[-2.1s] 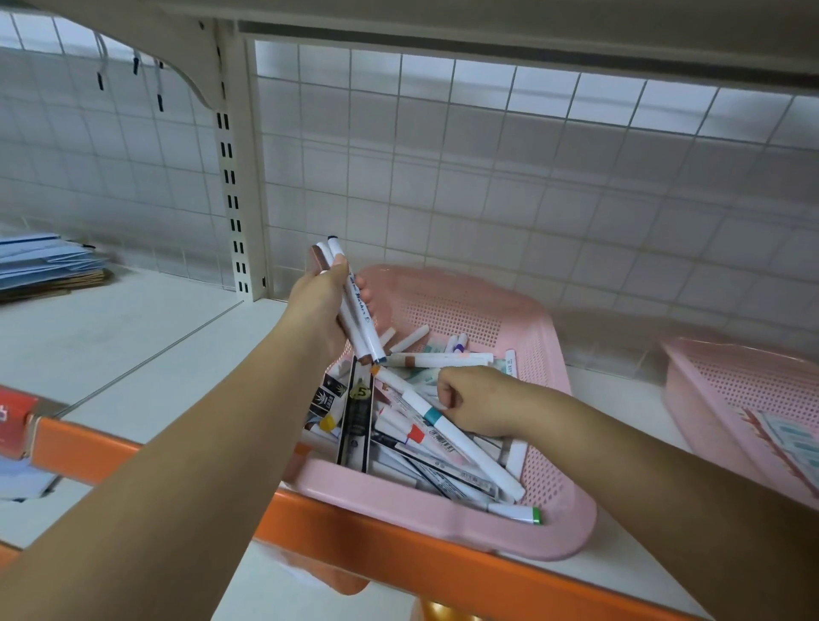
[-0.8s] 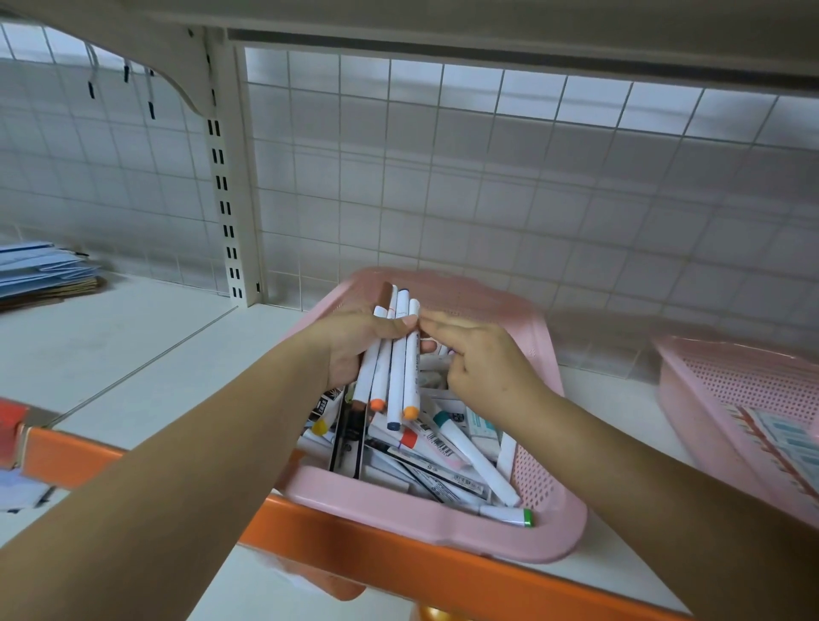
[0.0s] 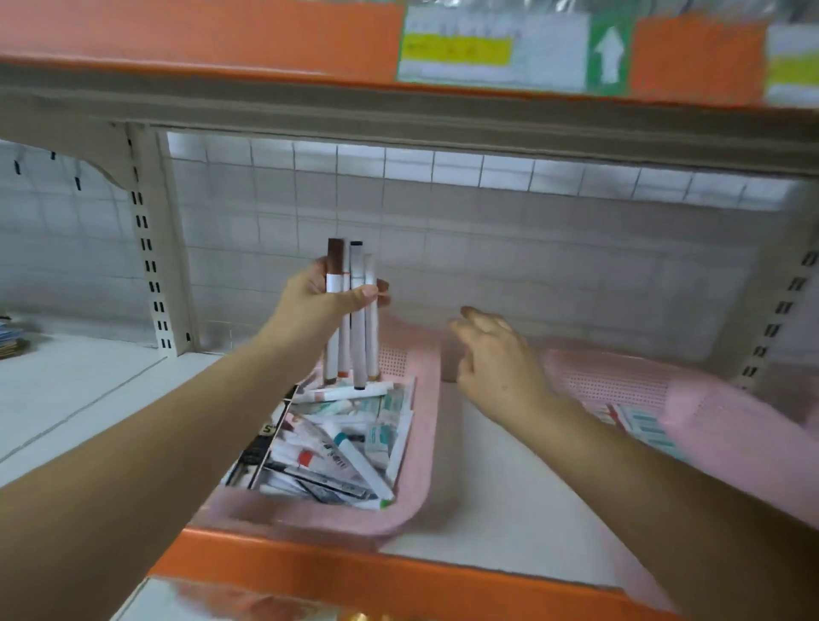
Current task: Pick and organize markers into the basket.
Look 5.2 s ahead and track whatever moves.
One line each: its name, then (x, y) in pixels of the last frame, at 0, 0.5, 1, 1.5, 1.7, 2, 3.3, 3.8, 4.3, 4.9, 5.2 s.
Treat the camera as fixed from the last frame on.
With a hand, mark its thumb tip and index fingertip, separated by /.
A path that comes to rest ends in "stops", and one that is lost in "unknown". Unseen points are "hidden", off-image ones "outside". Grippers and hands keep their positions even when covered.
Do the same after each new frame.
bunch of white markers, one with a brown cap: (347, 312) (799, 399) outside outside outside outside outside outside outside outside hidden
white marker with an orange end: (371, 316) outside outside outside outside outside hidden hidden hidden hidden hidden
left hand: (376, 287)/(373, 268) outside outside outside outside outside outside outside outside outside outside/(795, 353)
right hand: (467, 352)/(443, 309) outside outside outside outside outside outside outside outside outside outside/(805, 376)

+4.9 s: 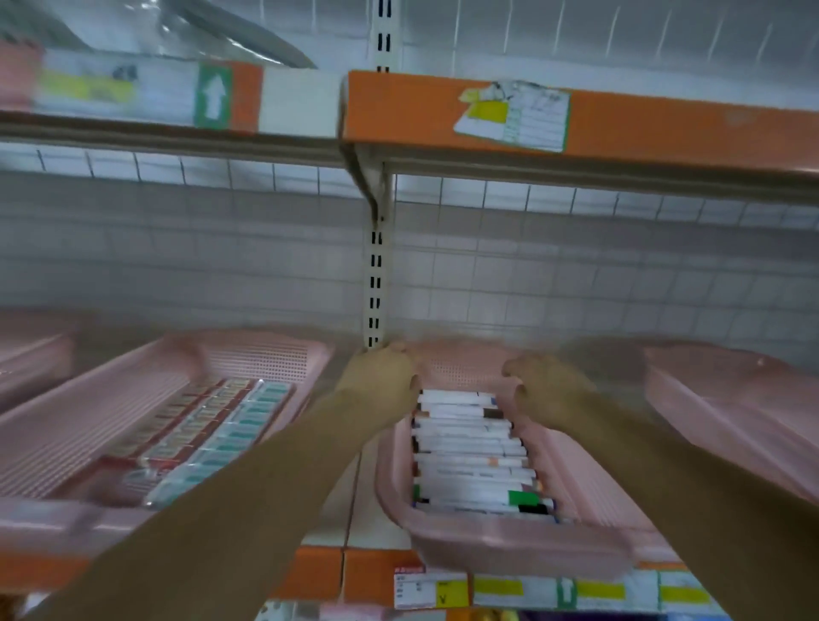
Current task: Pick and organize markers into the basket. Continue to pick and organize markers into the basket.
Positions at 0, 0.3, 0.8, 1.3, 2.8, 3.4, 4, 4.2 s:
left hand: (412, 367)/(414, 347) (193, 354)/(216, 312) outside outside outside outside outside outside
right hand: (519, 386)/(501, 372) (300, 353)/(287, 335) outside outside outside outside outside outside

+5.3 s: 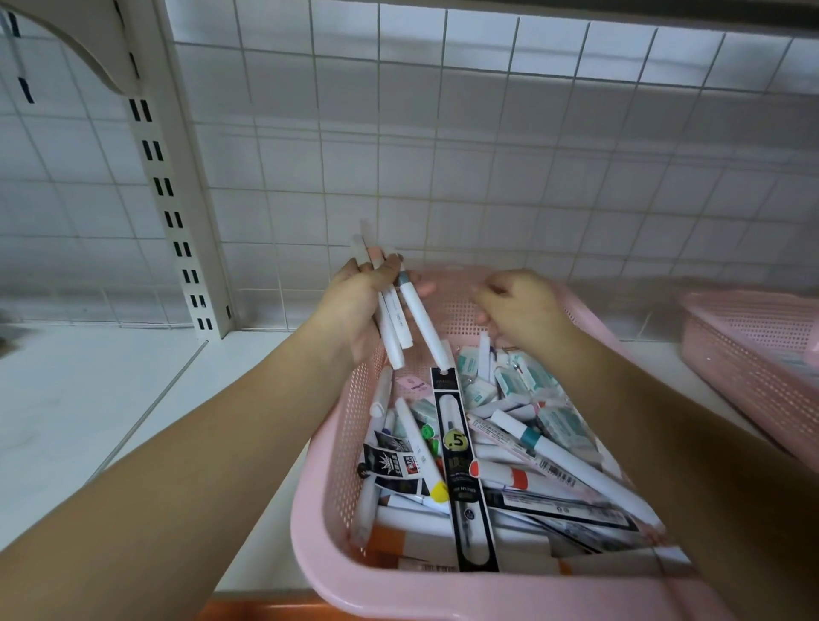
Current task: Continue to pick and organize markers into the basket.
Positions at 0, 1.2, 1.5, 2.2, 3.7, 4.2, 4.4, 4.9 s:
bunch of white markers with pastel bands: (395, 309) (398, 311) (395, 308) (397, 308) (469, 281) outside outside outside
white marker with a pale band: hidden hidden (461, 328) (459, 281) (493, 288) outside outside outside
left hand: (403, 260)/(401, 259) (413, 258)/(409, 260) (405, 254)/(401, 257) (411, 276)/(413, 267) (502, 263)/(501, 242) outside outside outside
right hand: (470, 287)/(471, 302) (481, 389)/(489, 383) (460, 351)/(469, 356) (451, 290)/(443, 286) (602, 281)/(569, 266) outside outside outside

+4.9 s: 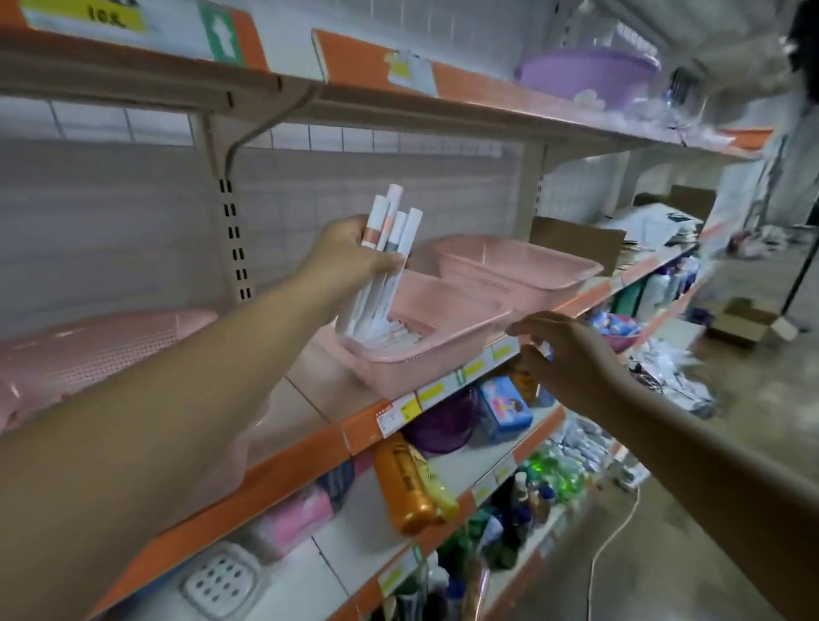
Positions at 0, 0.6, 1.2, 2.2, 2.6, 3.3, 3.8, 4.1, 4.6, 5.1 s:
bunch of white markers with pastel bands: (375, 260) (344, 274) (336, 310) (333, 327) (322, 323) (324, 327) (321, 328) (327, 325) (311, 331) (311, 331)
white marker with a pale band: (398, 265) (364, 274) (350, 305) hidden hidden hidden hidden hidden hidden hidden
left hand: (401, 261)/(405, 242) (363, 277)/(362, 268) (341, 299)/(339, 297) (343, 313)/(337, 307) (316, 307)/(316, 307) (304, 309)/(309, 313) (302, 317)/(311, 310) (323, 316)/(320, 320) (323, 291)/(321, 285) (294, 297)/(279, 283)
right hand: (525, 344)/(501, 326) (439, 284)/(427, 277) (409, 299)/(391, 294) (408, 298)/(393, 293) (408, 296)/(394, 292) (408, 294)/(394, 291) (408, 293)/(394, 290) (408, 293)/(394, 291) (408, 287)/(394, 286) (350, 283)/(321, 269)

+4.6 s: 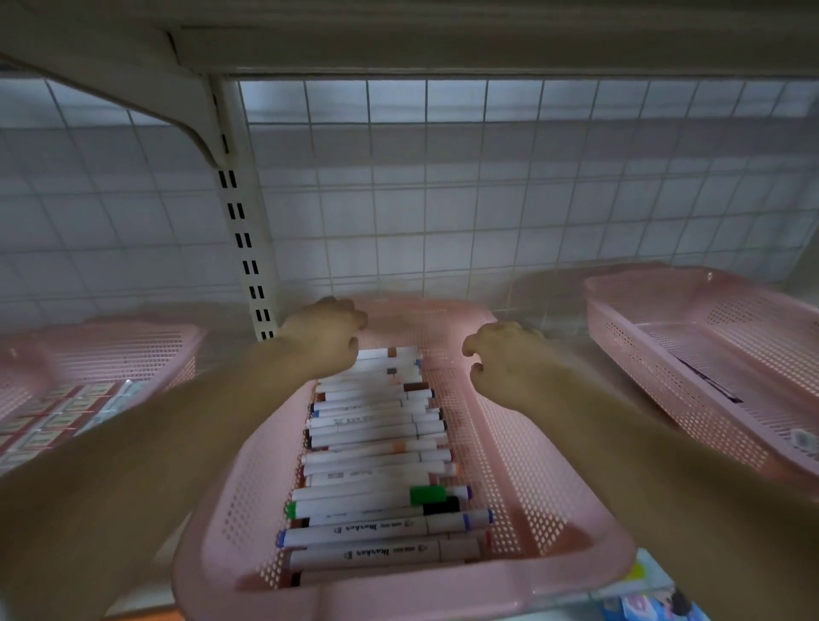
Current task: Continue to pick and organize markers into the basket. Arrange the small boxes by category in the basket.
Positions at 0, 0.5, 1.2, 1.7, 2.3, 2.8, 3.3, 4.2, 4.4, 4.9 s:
left hand: (351, 331)/(364, 316) (189, 373)/(219, 333) outside unknown
right hand: (475, 359)/(462, 346) (324, 353)/(297, 318) outside outside outside outside outside outside outside outside

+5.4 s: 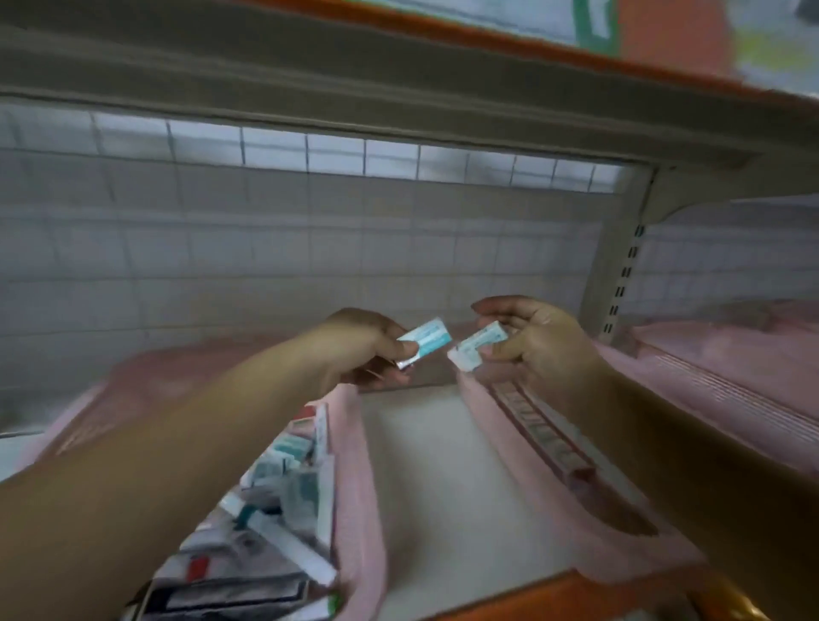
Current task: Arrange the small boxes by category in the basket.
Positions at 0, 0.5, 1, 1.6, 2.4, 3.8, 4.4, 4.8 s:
small teal and white box: (425, 341) (593, 395) (602, 427) (612, 447) (632, 434) (650, 486) (644, 479) hidden
small teal and white box: (477, 346) (637, 401) (683, 476) (677, 497) (681, 497) (681, 497) (681, 497) hidden
left hand: (414, 354)/(418, 347) (563, 400)/(567, 400) (579, 428)/(582, 427) (593, 452)/(607, 450) (609, 451)/(615, 443) (586, 467)/(583, 461) (516, 367)/(511, 333) (291, 389)/(293, 339)
right hand: (476, 358)/(468, 313) (613, 388)/(620, 381) (641, 470)/(638, 457) (667, 497)/(661, 488) (617, 424)/(620, 427) (637, 488)/(638, 476) (563, 392)/(537, 364) (400, 378)/(376, 353)

